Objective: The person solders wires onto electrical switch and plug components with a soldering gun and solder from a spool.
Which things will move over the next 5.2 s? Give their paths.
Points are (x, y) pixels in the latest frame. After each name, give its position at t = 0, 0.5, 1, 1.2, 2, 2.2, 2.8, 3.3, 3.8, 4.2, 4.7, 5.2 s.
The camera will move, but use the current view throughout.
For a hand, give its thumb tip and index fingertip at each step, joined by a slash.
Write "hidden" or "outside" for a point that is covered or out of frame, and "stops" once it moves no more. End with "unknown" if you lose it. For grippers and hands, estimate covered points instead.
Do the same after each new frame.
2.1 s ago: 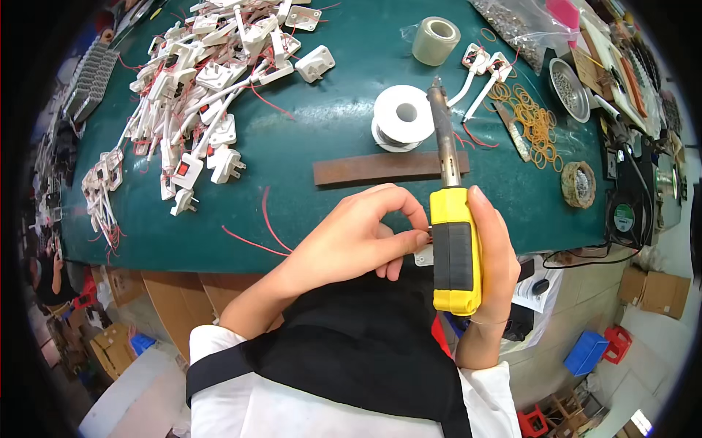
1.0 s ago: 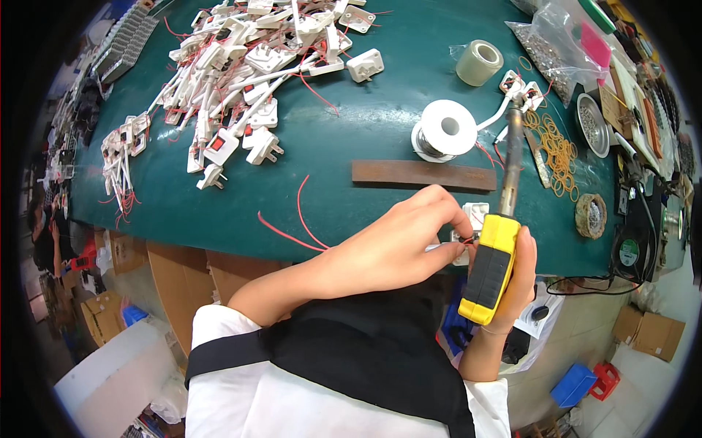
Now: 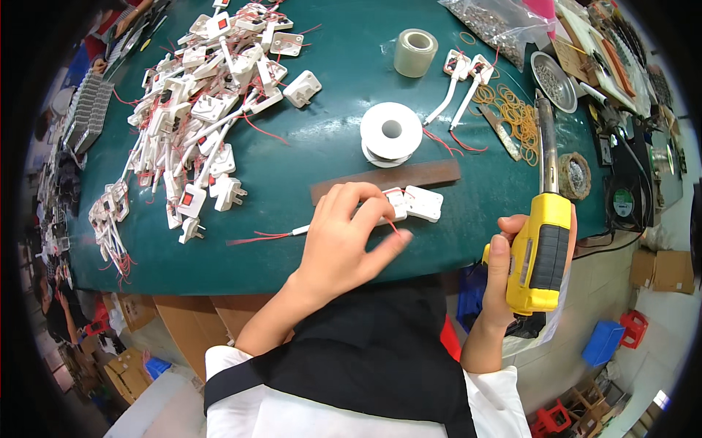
yellow soldering gun: (545, 230) (494, 206) (434, 103) (436, 103) (528, 125) (544, 151) (545, 214) (539, 206) (536, 194) (539, 191) (537, 187) (534, 180)
white switch and plug assembly with red wires: (404, 205) (415, 203) (380, 115) (381, 114) (382, 139) (382, 137) stops
left hand: (391, 225)/(391, 207) (390, 217)/(397, 186) (358, 128)/(363, 105) (358, 125)/(361, 101) (355, 143)/(357, 134) (365, 141)/(367, 130) (370, 147)/(365, 138) (369, 146)/(366, 139) (370, 147)/(362, 140) (370, 145)/(363, 137) (369, 146)/(366, 138) (365, 147)/(366, 138)
right hand: (495, 234)/(566, 206) (428, 244)/(519, 172) (401, 137)/(445, 64) (407, 133)/(446, 61) (487, 142)/(519, 82) (546, 176)/(524, 122) (539, 243)/(526, 175) (532, 232)/(514, 176) (531, 220)/(507, 173) (537, 212)/(512, 177) (536, 213)/(508, 181) (538, 200)/(503, 193)

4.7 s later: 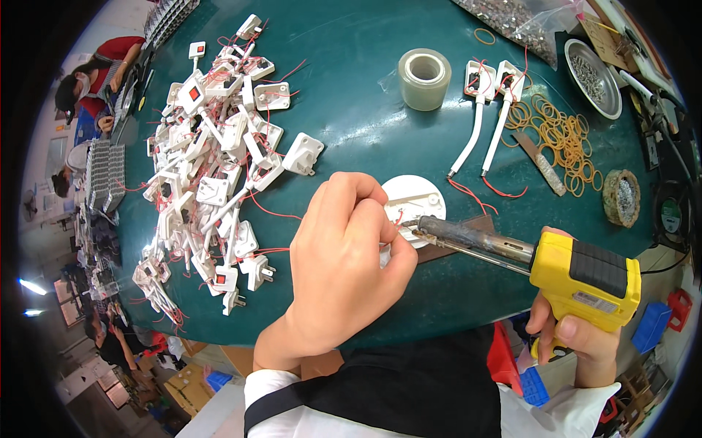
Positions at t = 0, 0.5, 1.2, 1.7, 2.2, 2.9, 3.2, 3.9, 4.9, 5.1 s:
yellow soldering gun: (574, 274) (571, 265) (573, 280) (571, 278) (573, 276) (568, 273) (569, 276) (574, 270) (578, 245) (572, 244)
left hand: (383, 235)/(376, 235) (379, 237)/(376, 236) (384, 240)/(379, 237) (383, 239)/(379, 233) (382, 233)/(386, 220) stops
right hand: (561, 325)/(544, 252) (567, 307)/(537, 269) (561, 328)/(542, 268) (558, 323)/(538, 270) (563, 324)/(542, 274) (553, 322)/(534, 272) (546, 329)/(536, 288) (558, 320)/(542, 265) (584, 284)/(541, 270) (577, 289)/(535, 253)

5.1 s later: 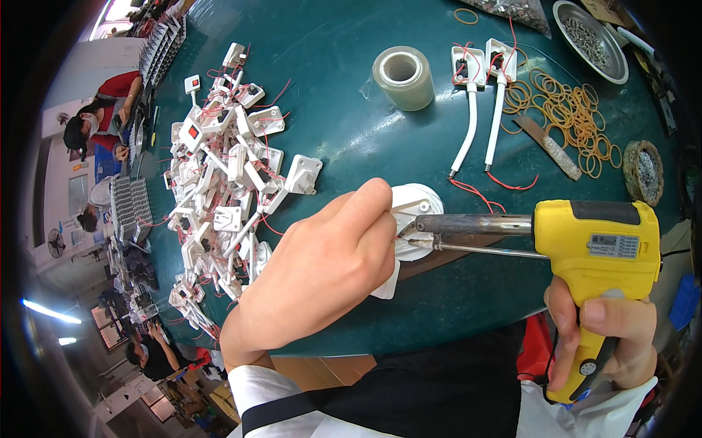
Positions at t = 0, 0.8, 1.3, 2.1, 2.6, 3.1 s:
yellow soldering gun: (587, 246) (670, 296) (642, 286) (594, 263) (593, 246) (595, 252)
right hand: (589, 303)/(548, 257) (648, 338)/(649, 258) (629, 295)/(663, 259) (604, 299)/(572, 250) (607, 280)/(562, 272) (606, 280)/(569, 281)

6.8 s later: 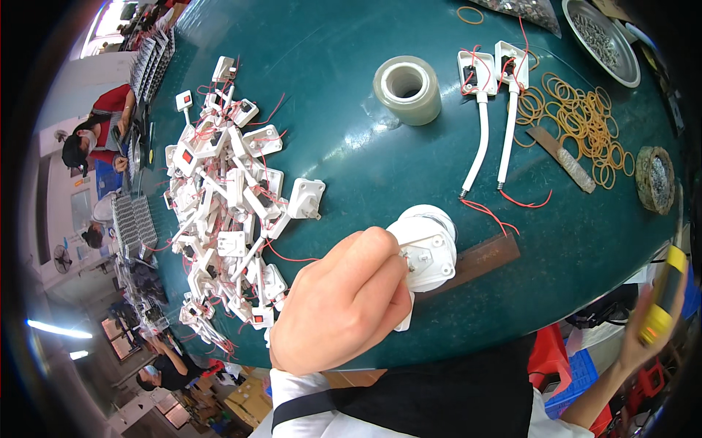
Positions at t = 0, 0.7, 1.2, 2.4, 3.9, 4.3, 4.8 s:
yellow soldering gun: (665, 293) (645, 289) (642, 291) (640, 289) (639, 284) (658, 249) (654, 236)
white switch and plug assembly with red wires: (422, 266) (420, 272) (418, 273) (420, 275) (418, 274) (405, 284) (199, 290)
left hand: (384, 280)/(398, 269) (383, 287)/(396, 275) (381, 286)/(393, 268) (383, 286)/(397, 271) (382, 285)/(394, 270) (350, 315)/(360, 292) (224, 336)/(216, 318)
right hand: (655, 291)/(681, 271) (666, 277)/(671, 240) (657, 291)/(661, 261) (656, 286)/(662, 257) (657, 281)/(664, 251) (659, 264)/(662, 215) (659, 249)/(660, 200)

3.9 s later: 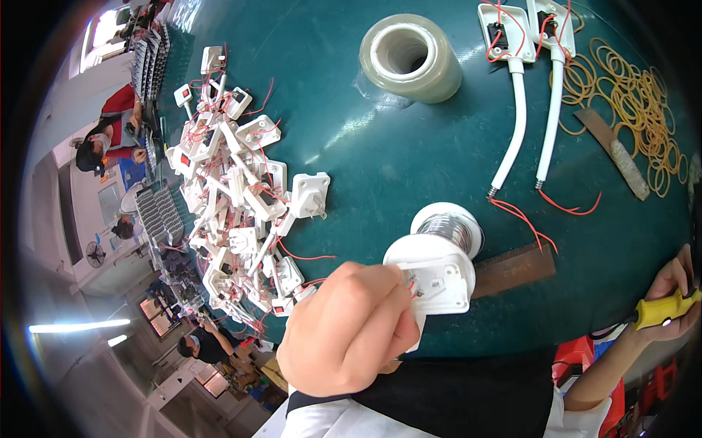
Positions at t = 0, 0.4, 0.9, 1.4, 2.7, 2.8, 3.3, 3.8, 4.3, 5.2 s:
yellow soldering gun: (671, 308) hidden (695, 258) (695, 266) (694, 266) (694, 270) (694, 265) hidden hidden (696, 247)
white switch and plug assembly with red wires: (431, 292) (418, 298) (198, 315) (229, 293) hidden hidden hidden hidden hidden hidden
white switch and plug assembly with red wires: (309, 195) (309, 195) (309, 195) (309, 195) (309, 195) (309, 195) (309, 195) (309, 195) (309, 195) (174, 222)
roll of clear tape: (410, 59) (410, 59) (410, 59) (410, 59) (420, 53) (428, 44) outside outside stops
white spool of solder wire: (438, 242) (438, 242) (438, 242) (438, 242) (438, 242) (438, 242) (438, 242) (438, 242) (425, 274) (382, 366)
left hand: (390, 300)/(401, 291) (360, 323)/(367, 305) (234, 344)/(225, 329) (229, 299)/(228, 298) (455, 68)/outside (460, 68)/(425, 9) outside (411, 99)/(394, 38) (428, 255)/(420, 215) (151, 238)/(160, 204)

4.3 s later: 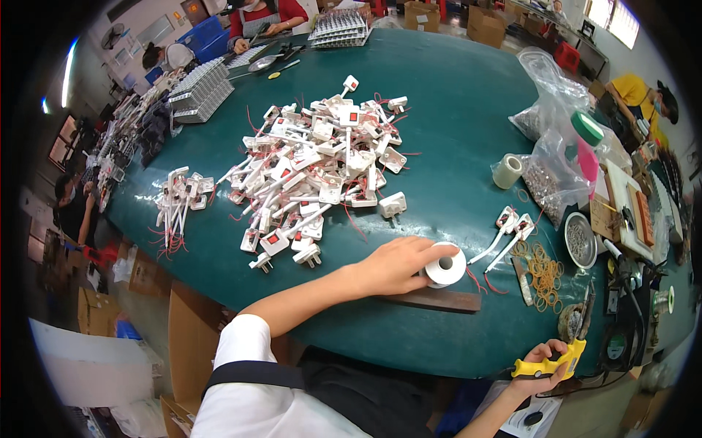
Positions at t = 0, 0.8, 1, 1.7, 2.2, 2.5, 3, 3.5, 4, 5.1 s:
yellow soldering gun: (564, 360) (562, 353) (566, 354) (560, 367) (506, 369) (473, 359) (482, 331) (479, 257) (475, 269) (465, 267)
white switch and plug assembly with red wires: (392, 205) (345, 133) (335, 115) (385, 200) (416, 311) (410, 313) (432, 319) (443, 258) (438, 263) (420, 278)
left hand: (427, 274)/(450, 248) (337, 117)/(354, 119) (313, 99)/(349, 107) (387, 217)/(381, 182) (404, 339)/(417, 313) (395, 323)/(415, 299) (414, 323)/(427, 324) (431, 271)/(441, 249) (428, 267)/(436, 248) (399, 293)/(411, 266)
right hand: (566, 364)/(571, 344) (565, 356)/(567, 339) (567, 357)/(571, 339) (557, 373)/(564, 357) (466, 366)/(534, 346) (445, 356)/(502, 341) (433, 338)/(507, 304) (450, 270)/(498, 229) (456, 283)/(495, 244) (450, 288)/(488, 238)

